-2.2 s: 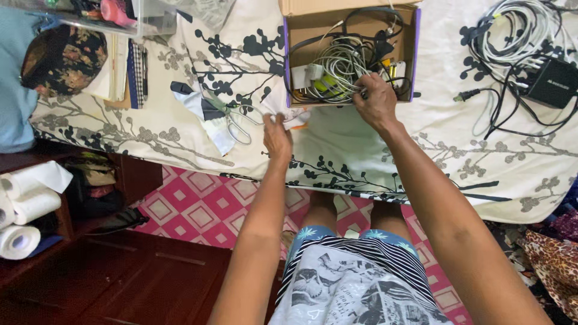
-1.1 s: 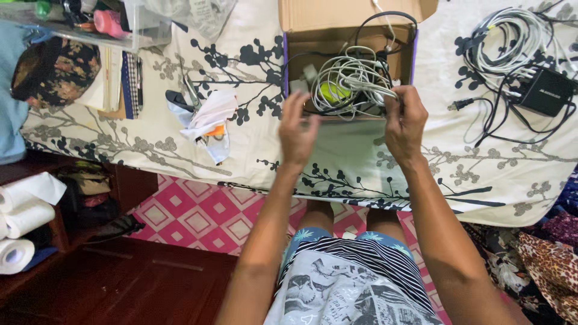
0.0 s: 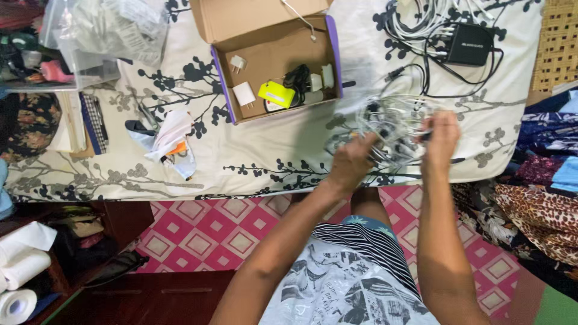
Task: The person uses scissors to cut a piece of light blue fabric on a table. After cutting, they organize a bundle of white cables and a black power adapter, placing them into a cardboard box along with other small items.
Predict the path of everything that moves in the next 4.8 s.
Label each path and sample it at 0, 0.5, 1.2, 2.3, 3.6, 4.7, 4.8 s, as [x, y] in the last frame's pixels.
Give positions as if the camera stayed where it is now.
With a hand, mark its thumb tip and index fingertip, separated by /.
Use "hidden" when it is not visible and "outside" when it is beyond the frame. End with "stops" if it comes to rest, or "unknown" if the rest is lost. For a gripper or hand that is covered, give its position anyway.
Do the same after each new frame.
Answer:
tangled bundle of white and black cables: [390, 131] [352, 126] [341, 123] stops
single white cable: [300, 18] [300, 18] [299, 14] [395, 58] stops
small white plug adapter: [237, 64] [237, 64] [237, 64] [262, 111] [285, 115] stops
neon yellow tag: [276, 94] [276, 94] [276, 94] [276, 94] [257, 93] [267, 140] [267, 140]
small white remote with black cord: [287, 97] [287, 97] [287, 97] [287, 97] [287, 97] [298, 78] [316, 105]
left hand: [368, 156]/[375, 138] [311, 155]/[317, 137] [269, 102]/[259, 87] [274, 114]/[258, 107] [235, 87]/[240, 81] [267, 100]/[265, 84] [267, 100]/[264, 86]
right hand: [441, 112]/[432, 122] [389, 134]/[376, 112] [318, 45]/[312, 36] [324, 77]/[314, 62] [336, 99]/[331, 93] [312, 96]/[320, 85] [329, 123]/[331, 109]

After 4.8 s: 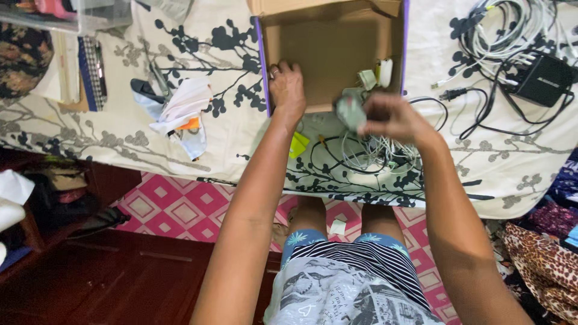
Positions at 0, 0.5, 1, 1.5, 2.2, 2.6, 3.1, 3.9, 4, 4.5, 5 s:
purple cardboard box: [331, 54] [331, 54] [331, 54] [331, 54] [331, 54] [331, 54] [331, 54] [331, 54] [331, 54] [344, 69] [343, 71]
white and orange cloth: [183, 107] [183, 107] [183, 107] [183, 107] [183, 107] [183, 107] [183, 107] [300, 104] [318, 112] [304, 66] [339, 62]
square white charger: hidden [291, 76] [309, 140] stops
small white remote with black cord: [351, 112] [342, 140] stops
rounded white adapter: hidden [341, 97] [341, 97] [334, 93] [337, 91] [355, 129] [337, 144] stops
white two-pin plug: [368, 79] [368, 79] [368, 79] [361, 84] hidden hidden [418, 125] stops
oblong white charger: [385, 73] [385, 73] [367, 91] [381, 89] hidden hidden hidden [414, 145] stops
left hand: [292, 87]/[293, 71] [290, 79]/[290, 66] [318, 142]/[308, 133] [326, 84]/[330, 76] [335, 90]/[326, 85] [347, 132]/[339, 128] [252, 124]/[242, 116] [303, 151]/[293, 132] [313, 141]/[290, 111] [284, 66]/[277, 58] [282, 81]/[275, 59]
right hand: [360, 133]/[365, 118] [358, 110]/[369, 103] [363, 82]/[343, 80] [373, 95]/[357, 75] [385, 95]/[385, 92] [354, 87]/[356, 88] [357, 78]/[357, 73] [331, 130]/[329, 112] [316, 120]/[318, 107] [283, 101]/[280, 87] [300, 99]/[292, 84]

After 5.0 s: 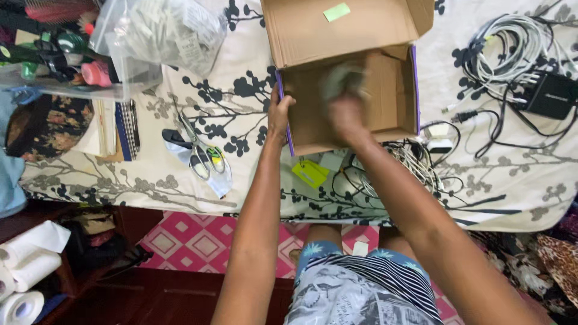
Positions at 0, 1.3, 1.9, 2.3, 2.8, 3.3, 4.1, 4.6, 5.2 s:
purple cardboard box: [348, 88] [406, 170] [400, 215] [412, 264] [398, 269] [424, 279] [413, 292] [413, 172] [359, 73]
white and orange cloth: [343, 81] [362, 202] [432, 250] [477, 263] [440, 267] [448, 292] outside [409, 286] [276, 140]
left hand: [291, 102]/[284, 83] [345, 173]/[332, 139] [349, 204]/[342, 170] [361, 240]/[366, 204] [359, 251]/[373, 217] [386, 287]/[424, 322] [376, 275]/[397, 246] [368, 151]/[349, 116] [305, 55]/[280, 18]
right hand: [310, 118]/[301, 105] [369, 198]/[370, 186] [383, 215]/[391, 204] [421, 216]/[422, 212] [418, 244]/[422, 237] [435, 304]/[441, 290] [427, 278]/[446, 269] [400, 236]/[399, 218] [314, 169]/[317, 151]

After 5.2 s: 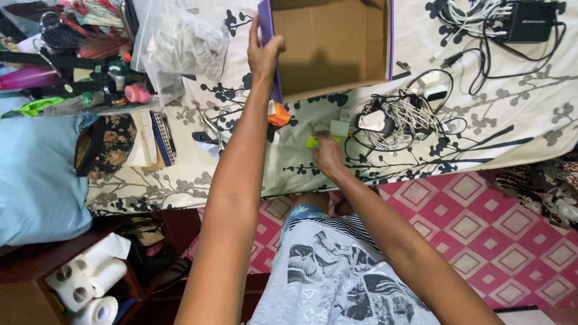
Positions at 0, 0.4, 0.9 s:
purple cardboard box: [330, 43] [323, 57] [313, 53]
neon yellow tag: [313, 142] [313, 144] [307, 125]
left hand: [280, 38]/[256, 14] [273, 56]/[262, 47] [306, 131]/[299, 118]
right hand: [315, 149]/[315, 132] [325, 150]/[321, 134] [308, 130]/[311, 125]

